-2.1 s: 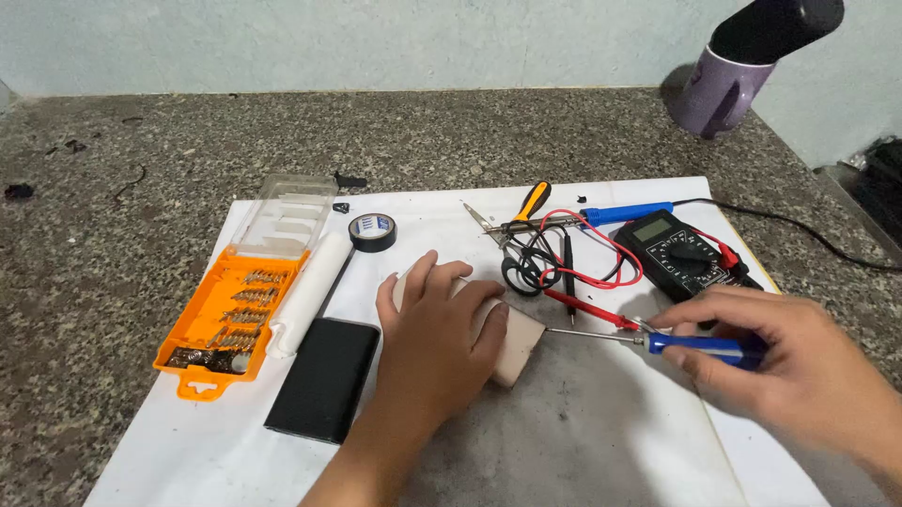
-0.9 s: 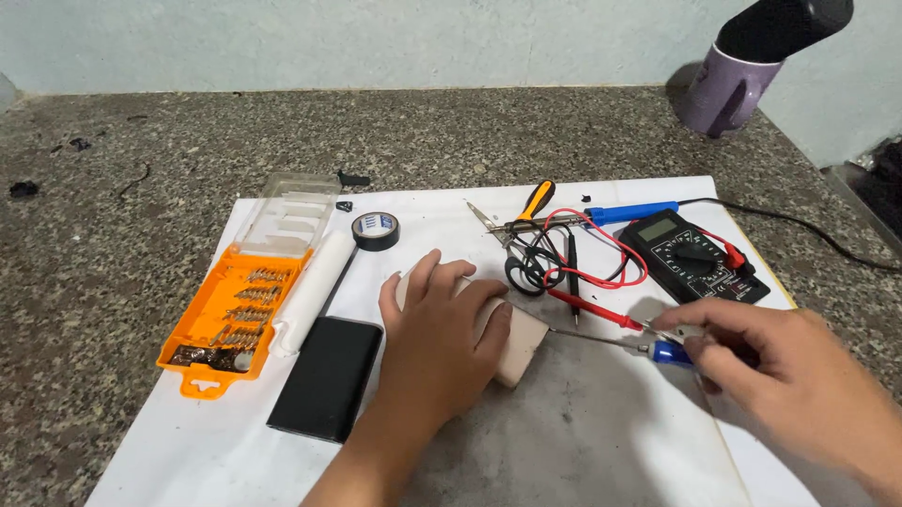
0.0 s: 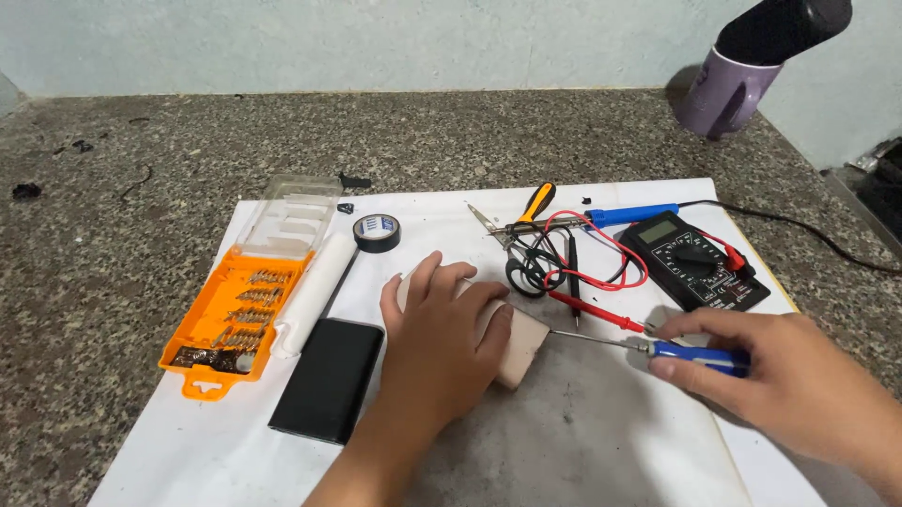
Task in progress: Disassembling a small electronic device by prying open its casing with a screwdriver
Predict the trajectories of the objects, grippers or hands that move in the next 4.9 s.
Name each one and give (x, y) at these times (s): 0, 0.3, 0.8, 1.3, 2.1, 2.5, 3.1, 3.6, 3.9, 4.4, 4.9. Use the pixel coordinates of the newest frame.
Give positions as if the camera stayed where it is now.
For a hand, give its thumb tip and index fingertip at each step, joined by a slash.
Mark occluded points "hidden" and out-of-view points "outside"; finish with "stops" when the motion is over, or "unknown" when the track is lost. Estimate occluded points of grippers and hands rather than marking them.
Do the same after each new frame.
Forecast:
right hand: (660, 371)/(660, 350) (683, 334)/(675, 291) (691, 325)/(675, 309) (696, 327)/(678, 323) (734, 333)/(693, 291) (727, 299)/(689, 333) (705, 324)/(675, 301) (685, 339)/(705, 398) (670, 368)/(664, 342) (667, 372)/(655, 328) (684, 346)/(679, 312)

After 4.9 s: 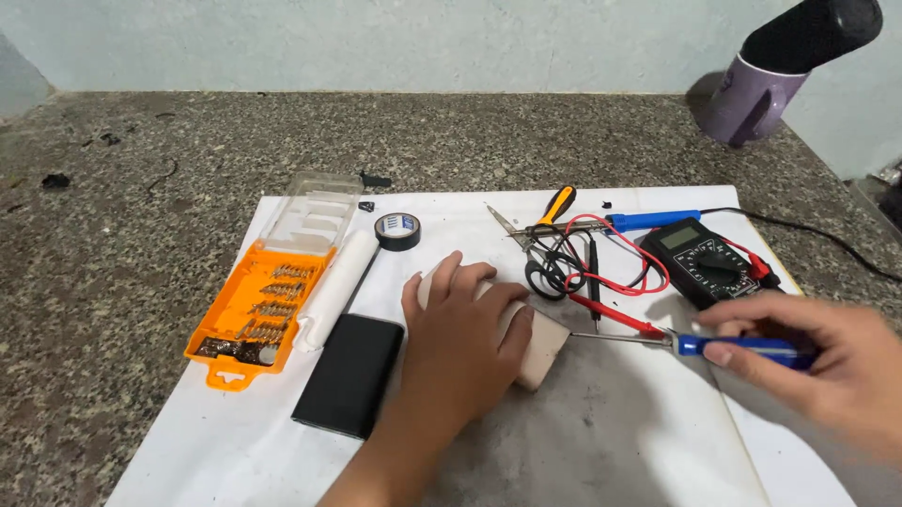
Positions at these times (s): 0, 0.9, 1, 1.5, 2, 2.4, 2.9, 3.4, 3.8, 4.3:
blue-handled screwdriver: (685, 344) (683, 353) (681, 353) (680, 353) (683, 345) (684, 345) (678, 368) (681, 354) (684, 344) (683, 335)
right hand: (706, 354)/(701, 320) (716, 320)/(732, 390) (720, 323)/(688, 360) (708, 335)/(684, 335) (690, 360)/(691, 330) (716, 342)/(690, 310) (706, 354)/(668, 365) (694, 346)/(682, 354) (692, 354)/(692, 323) (717, 329)/(711, 304)

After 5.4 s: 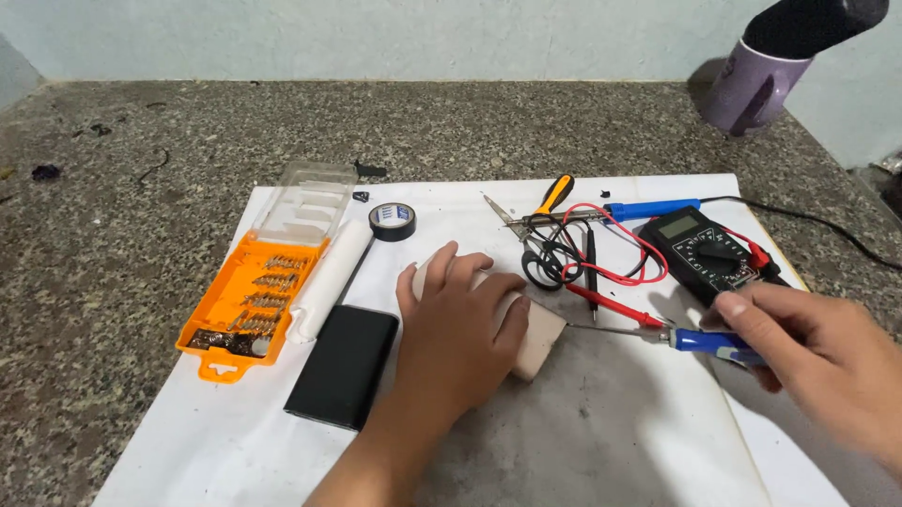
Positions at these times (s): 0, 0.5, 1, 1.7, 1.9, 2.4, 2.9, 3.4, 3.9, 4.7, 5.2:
right hand: (729, 300)/(706, 334) (714, 315)/(732, 324) (740, 293)/(723, 345) (729, 321)/(711, 342) (720, 328)/(696, 327) (701, 334)/(691, 362) (717, 313)/(685, 325) (708, 330)/(690, 315) (722, 313)/(684, 338) (714, 349)/(698, 278) (721, 338)/(676, 331)

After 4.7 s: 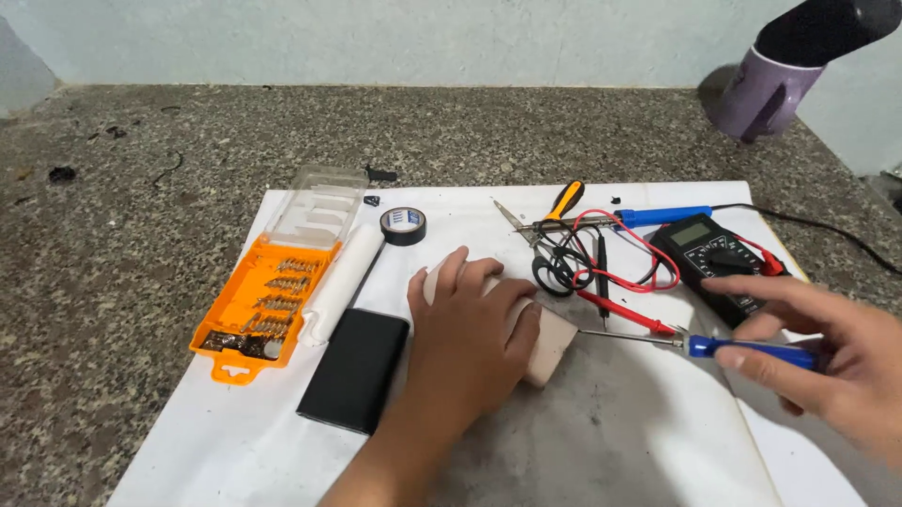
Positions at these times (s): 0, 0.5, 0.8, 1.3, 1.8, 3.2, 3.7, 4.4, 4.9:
blue-handled screwdriver: (696, 345) (691, 352) (695, 339) (691, 357) (693, 349) (691, 352) (686, 375) (689, 356) (692, 354)
right hand: (727, 358)/(711, 286) (734, 347)/(688, 340) (727, 352)/(706, 317) (712, 376)/(680, 342) (720, 366)/(697, 328) (726, 330)/(674, 307) (706, 357)/(670, 357) (702, 353)/(709, 350) (726, 330)/(713, 344)

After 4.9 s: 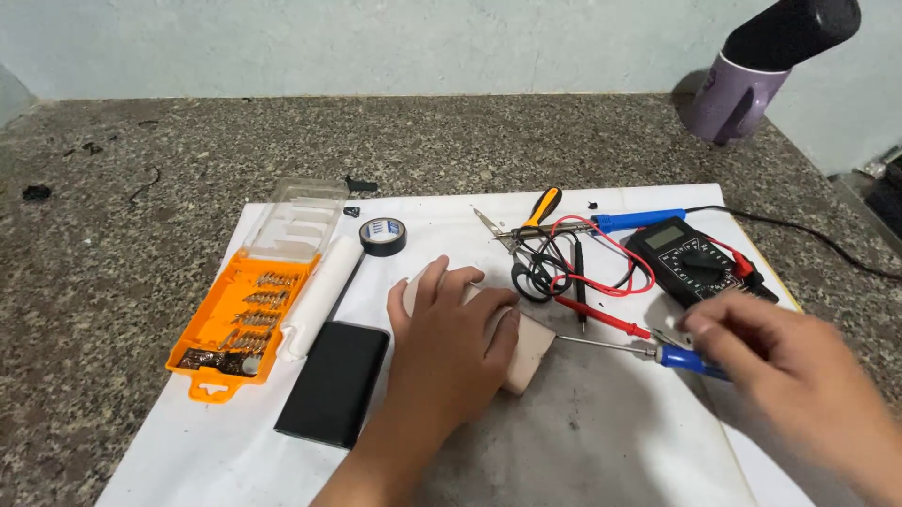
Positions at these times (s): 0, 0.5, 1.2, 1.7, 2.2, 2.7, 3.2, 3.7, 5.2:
right hand: (699, 331)/(688, 344) (678, 343)/(672, 362) (675, 366)/(651, 328) (674, 384)/(649, 346) (707, 362)/(665, 349) (693, 344)/(659, 350) (702, 351)/(670, 342) (707, 348)/(664, 337) (698, 327)/(674, 336)

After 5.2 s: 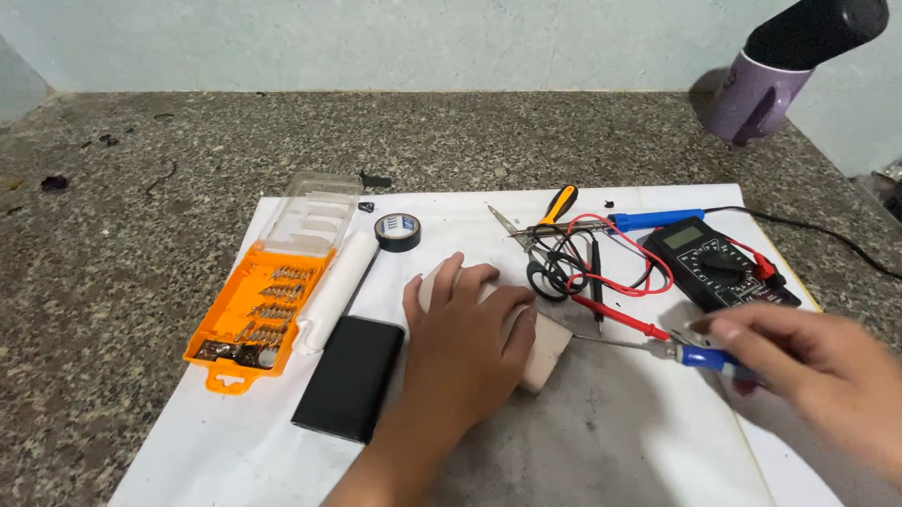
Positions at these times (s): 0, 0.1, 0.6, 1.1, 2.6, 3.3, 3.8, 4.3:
blue-handled screwdriver: (688, 355) (688, 351) (687, 355) (687, 359) (686, 357) (688, 348) (682, 365) (669, 366)
right hand: (718, 329)/(692, 337) (718, 342)/(687, 310) (697, 373)/(687, 335) (695, 375)/(687, 355) (693, 353)/(685, 334) (735, 343)/(703, 317) (695, 358)/(684, 363) (675, 364)/(655, 378)

